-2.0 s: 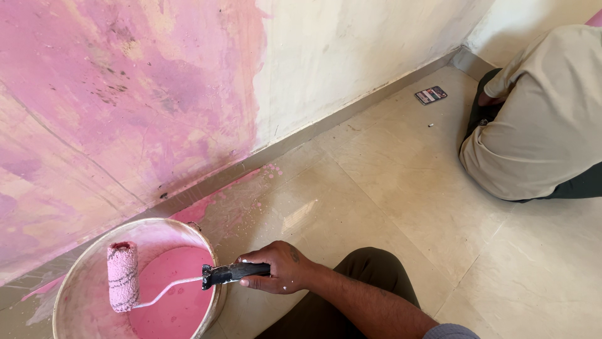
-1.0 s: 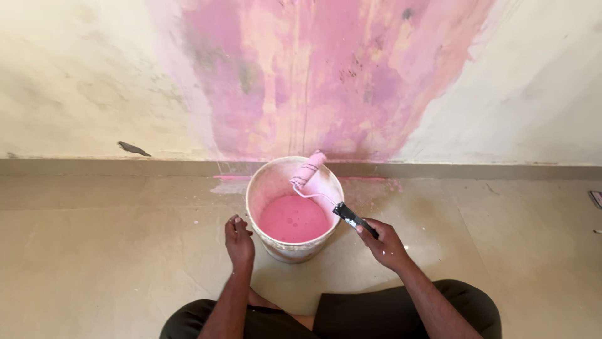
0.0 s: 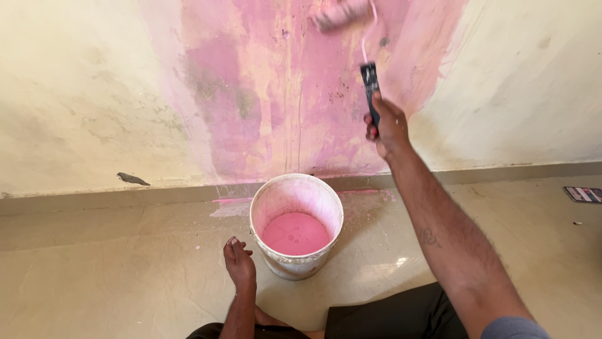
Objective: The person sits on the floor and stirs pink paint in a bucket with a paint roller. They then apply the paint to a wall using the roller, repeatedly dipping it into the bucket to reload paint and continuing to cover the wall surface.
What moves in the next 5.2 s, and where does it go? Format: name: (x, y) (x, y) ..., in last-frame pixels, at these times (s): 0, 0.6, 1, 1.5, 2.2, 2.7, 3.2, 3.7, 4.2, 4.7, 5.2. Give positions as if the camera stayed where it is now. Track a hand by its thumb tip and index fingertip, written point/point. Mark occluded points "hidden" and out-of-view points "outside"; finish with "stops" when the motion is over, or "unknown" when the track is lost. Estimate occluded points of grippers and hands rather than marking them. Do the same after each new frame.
paint roller with black handle: (368, 67) (404, 21) (437, 3) (391, 134) (334, 160) (319, 172) (318, 174) (320, 183) (320, 215) (305, 225) (307, 243)
white paint bucket: (296, 225) (296, 225) (296, 225) (296, 225) (296, 225) (296, 225) (294, 225) (293, 224) (298, 224) (309, 228) (311, 230)
left hand: (233, 236)/(236, 232) (230, 238)/(232, 235) (232, 238)/(235, 235) (233, 238)/(234, 237) (274, 200)/(290, 208) (316, 207)/(308, 214) (267, 191)/(246, 189) (252, 187)/(246, 208) (257, 190)/(251, 208) (270, 197)/(262, 213) (271, 198)/(264, 213)
right hand: (375, 91)/(372, 104) (405, 51)/(394, 68) (445, 19)/(419, 39) (394, 148)/(386, 163) (342, 177)/(338, 188) (324, 186)/(330, 205) (319, 193)/(330, 203) (329, 204)/(337, 210) (342, 227)/(341, 211) (317, 231)/(316, 229) (328, 244)/(319, 242)

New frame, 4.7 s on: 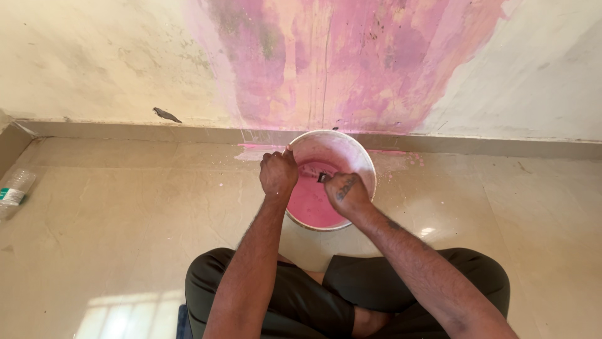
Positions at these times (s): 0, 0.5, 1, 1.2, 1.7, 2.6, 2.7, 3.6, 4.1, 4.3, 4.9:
paint roller with black handle: (324, 178) (322, 194) (340, 182) (336, 178) (311, 194) (340, 196) (342, 201) (322, 191) (349, 189) (344, 201) (318, 193)
white paint bucket: (326, 181) (328, 183) (329, 184) (330, 190) (335, 195) (338, 200) (340, 201) (341, 200) (337, 199) (338, 198) (342, 202)
left hand: (291, 146)/(283, 161) (292, 146)/(285, 161) (291, 149)/(286, 162) (291, 154)/(290, 167) (292, 162)/(292, 171) (295, 163)/(295, 171) (298, 163)/(297, 170) (301, 161)/(299, 167) (299, 159)/(296, 166) (300, 158)/(296, 163) (297, 166)/(293, 168)
right hand: (335, 185)/(334, 184) (343, 198)/(334, 195) (357, 196)/(361, 187) (349, 190)/(351, 185) (329, 212)/(320, 201) (353, 205)/(350, 203) (352, 209)/(351, 210) (333, 195)/(335, 186) (352, 198)/(358, 194) (350, 211)/(356, 210) (332, 205)/(334, 198)

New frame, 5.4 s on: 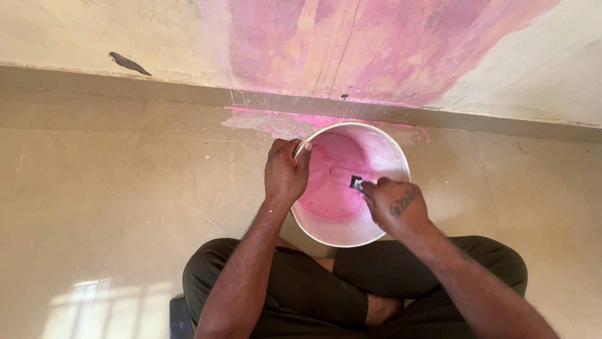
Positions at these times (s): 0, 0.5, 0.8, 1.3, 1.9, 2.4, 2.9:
paint roller with black handle: (356, 183) (334, 200) (334, 176) (324, 176) (341, 190) (355, 167) (330, 181)
right hand: (366, 197)/(366, 191) (347, 215)/(347, 206) (355, 186)/(357, 176) (344, 185)/(349, 180) (365, 200)/(354, 189) (374, 181)/(368, 173) (354, 202)/(342, 182)

